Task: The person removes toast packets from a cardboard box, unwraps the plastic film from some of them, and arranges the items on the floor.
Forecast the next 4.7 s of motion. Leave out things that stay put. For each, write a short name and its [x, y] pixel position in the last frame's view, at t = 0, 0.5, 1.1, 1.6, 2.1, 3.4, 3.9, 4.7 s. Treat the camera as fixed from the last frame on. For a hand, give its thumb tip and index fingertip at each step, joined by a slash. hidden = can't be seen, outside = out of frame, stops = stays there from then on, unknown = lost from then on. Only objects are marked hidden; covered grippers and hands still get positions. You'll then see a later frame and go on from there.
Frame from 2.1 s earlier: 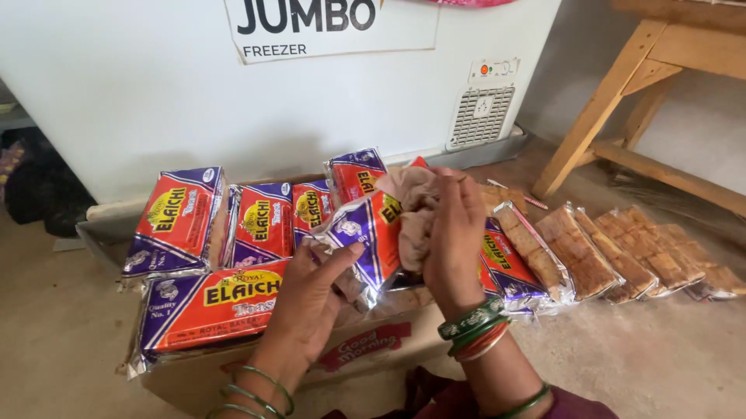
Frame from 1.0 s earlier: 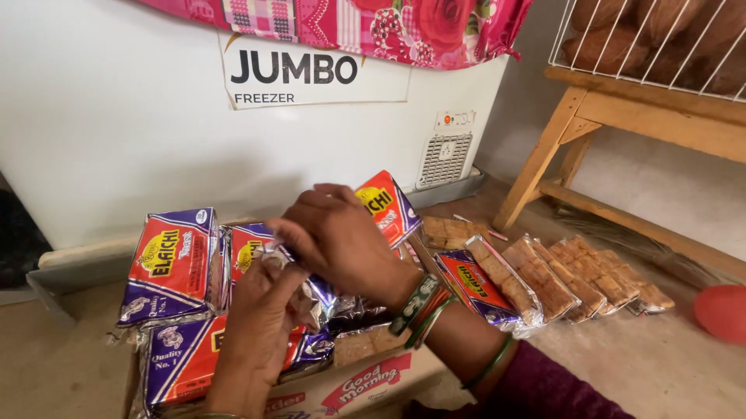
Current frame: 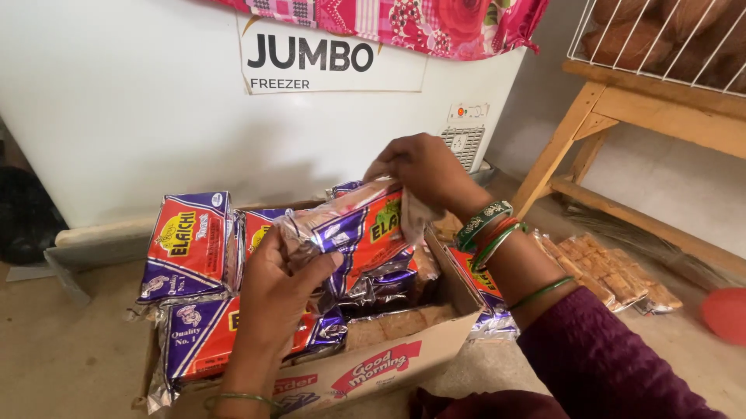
pale pink wiping cloth: [410, 212] hidden hidden hidden [326, 299] [386, 220] [357, 216] [437, 172]
red and purple Elaichi toast packet: [359, 233] [371, 234] [351, 227] [346, 242] [355, 230] [333, 235] [332, 247] [359, 212]
left hand: [335, 255]/[319, 227] [305, 244]/[311, 243] [290, 244]/[298, 246] [296, 243]/[306, 244] [294, 243]/[294, 248] [313, 248]/[294, 233] [322, 259]/[313, 237] [243, 229]/[288, 233]
right hand: [390, 162]/[378, 166] [299, 204]/[292, 174] [320, 229]/[313, 214] [410, 183]/[402, 189] [290, 236]/[281, 226] [383, 150]/[372, 142] [342, 175]/[334, 174] [467, 127]/[447, 159]

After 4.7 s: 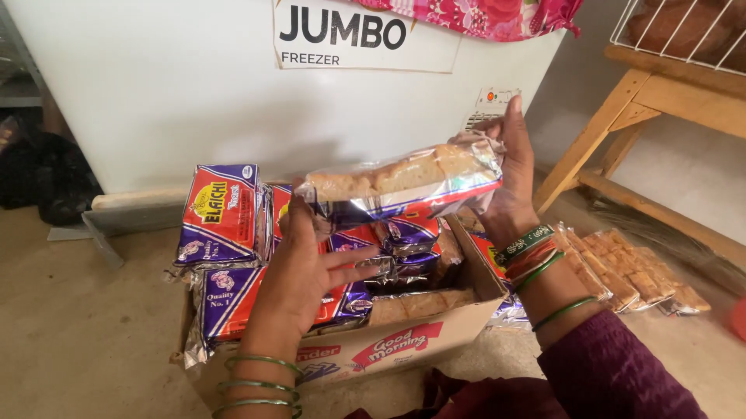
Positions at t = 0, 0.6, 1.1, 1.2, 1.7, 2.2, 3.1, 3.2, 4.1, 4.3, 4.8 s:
pale pink wiping cloth: [484, 149] [433, 172] [389, 192] [406, 189] [393, 246] [377, 257] [377, 285] [378, 284] [556, 276] [580, 299] [565, 300]
red and purple Elaichi toast packet: [402, 184] [353, 212] [345, 217] [352, 216] [319, 173] [324, 198] [298, 201] [299, 202] [291, 203] stops
red and purple Elaichi toast packet: [533, 261] [533, 261] [533, 261] [533, 261] [533, 261] [533, 261] [533, 261] [533, 261] [554, 217] [553, 252] [536, 250]
left hand: [292, 193]/[329, 202] [344, 228]/[329, 188] [347, 240]/[329, 192] [343, 238]/[323, 187] [324, 227]/[339, 178] [286, 205]/[245, 163] [260, 225]/[208, 203] [264, 222]/[211, 202] [549, 206]/[543, 184] [550, 229]/[539, 225] [533, 277]/[526, 269]
right hand: [521, 102]/[495, 135] [401, 186]/[387, 168] [375, 146]/[355, 133] [397, 137]/[379, 126] [375, 138]/[356, 174] [349, 187]/[342, 190] [315, 200]/[320, 203] [319, 195]/[328, 190] [549, 211]/[557, 197] [548, 231]/[568, 217] [554, 276]/[570, 267]

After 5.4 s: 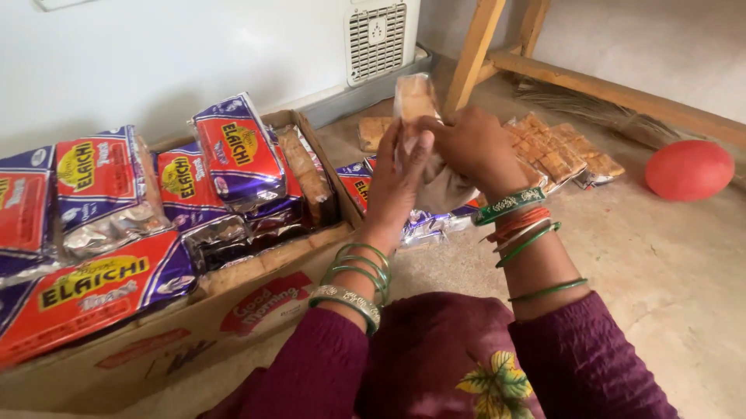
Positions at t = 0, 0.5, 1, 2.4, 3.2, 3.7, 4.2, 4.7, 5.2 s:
pale pink wiping cloth: [441, 186] [331, 197] [281, 253] [313, 231] [342, 218] [319, 247] [341, 252] [325, 156] [273, 155]
red and purple Elaichi toast packet: [416, 122] [313, 145] [311, 150] [355, 170] [325, 191] [323, 170] [309, 192] [309, 214] [296, 208]
left hand: [424, 139]/[399, 121] [264, 166]/[311, 152] [232, 135]/[285, 135] [324, 203]/[328, 186] [309, 194]/[317, 167] [266, 152]/[293, 147] [246, 181]/[274, 186] [238, 203]/[271, 206] [226, 202]/[255, 202]
right hand: [417, 122]/[437, 132] [365, 72]/[368, 73] [272, 165]/[241, 127] [275, 151]/[284, 158] [312, 125]/[315, 145] [283, 150]/[267, 125] [347, 162]/[324, 132] [370, 105]/[364, 71] [280, 172]/[263, 136]

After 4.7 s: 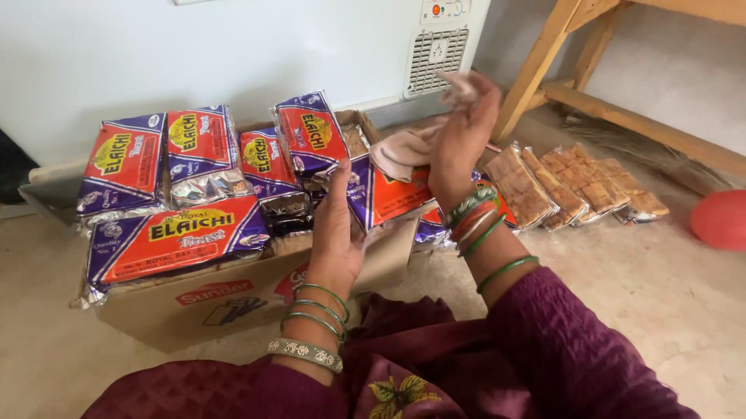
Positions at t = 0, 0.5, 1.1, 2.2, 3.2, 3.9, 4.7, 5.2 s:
pale pink wiping cloth: [414, 142] [379, 132] [378, 148] [394, 150] [369, 157] [371, 159] [511, 121] [435, 122]
red and purple Elaichi toast packet: [399, 186] [386, 181] [376, 192] [377, 188] [401, 165] [402, 202] [422, 144] [387, 150]
left hand: [345, 168]/[362, 177] [331, 167]/[347, 174] [337, 170]/[348, 171] [351, 178]/[333, 168] [334, 176]/[352, 170] [365, 182]/[348, 174] [326, 117]/[300, 147] [365, 144]/[368, 145]
right hand: [461, 103]/[463, 74] [382, 147]/[373, 116] [385, 146]/[381, 131] [399, 168]/[394, 157] [400, 178]/[383, 154] [378, 144]/[372, 139] [551, 120]/[530, 101] [445, 121]/[442, 116]

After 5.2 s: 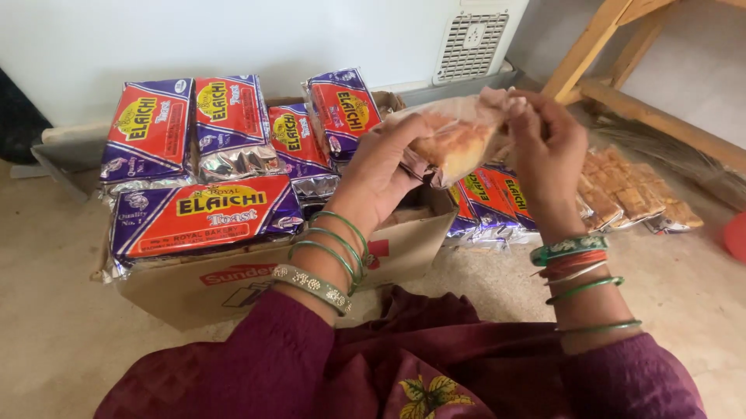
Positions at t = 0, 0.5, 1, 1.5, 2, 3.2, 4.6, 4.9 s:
pale pink wiping cloth: [504, 107] [504, 85] [461, 57] [422, 76] [414, 83] [481, 7] [367, 124] [364, 127]
red and purple Elaichi toast packet: [449, 134] [444, 115] [432, 117] [453, 124] [454, 121] [352, 14] [299, 113] [300, 115]
left hand: [426, 125]/[426, 127] [397, 107]/[397, 113] [389, 116]/[393, 102] [393, 122]/[397, 109] [384, 115]/[392, 116] [290, 14]/outside [313, 140]/[326, 99] [343, 163]/[318, 99]
right hand: [518, 106]/[512, 101] [496, 88]/[507, 67] [470, 98]/[462, 59] [435, 130]/[424, 84] [417, 165]/[405, 116] outside [351, 143]/[375, 102] [351, 148]/[370, 106]

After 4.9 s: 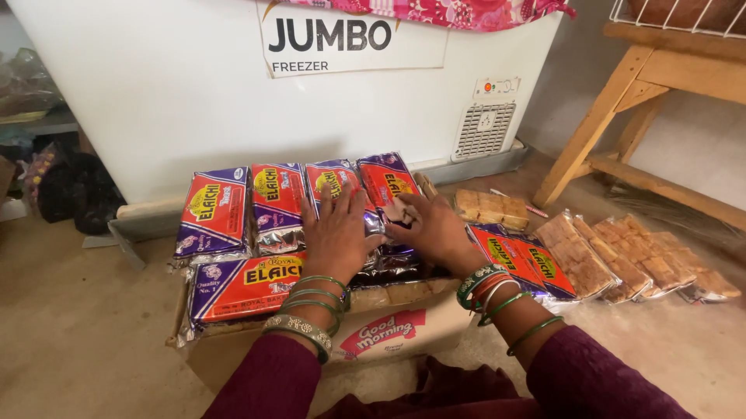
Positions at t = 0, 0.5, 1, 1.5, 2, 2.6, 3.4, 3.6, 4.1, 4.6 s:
pale pink wiping cloth: [399, 211] [395, 210] [541, 183] [552, 252] [549, 256] [587, 221] [546, 208] [558, 198] [418, 223] [447, 183]
red and purple Elaichi toast packet: [504, 258] [504, 258] [504, 258] [540, 261] [521, 247] [563, 200] [497, 191] [475, 197] [461, 199] [440, 201]
left hand: [381, 242]/[360, 189] [370, 243]/[357, 193] [491, 201]/[477, 162] [539, 231]/[524, 233] [536, 244]/[509, 246] [553, 213]/[541, 174] [464, 194]/[465, 191] [440, 201]/[440, 202] [411, 195]/[423, 201] [409, 191]/[418, 200]
right hand: [388, 229]/[403, 193] [392, 227]/[401, 195] [533, 179]/[526, 169] [556, 235]/[559, 236] [541, 263]/[546, 269] [575, 217]/[576, 225] [553, 186]/[545, 196] [565, 182]/[559, 180] [424, 230]/[426, 187] [453, 190]/[457, 165]

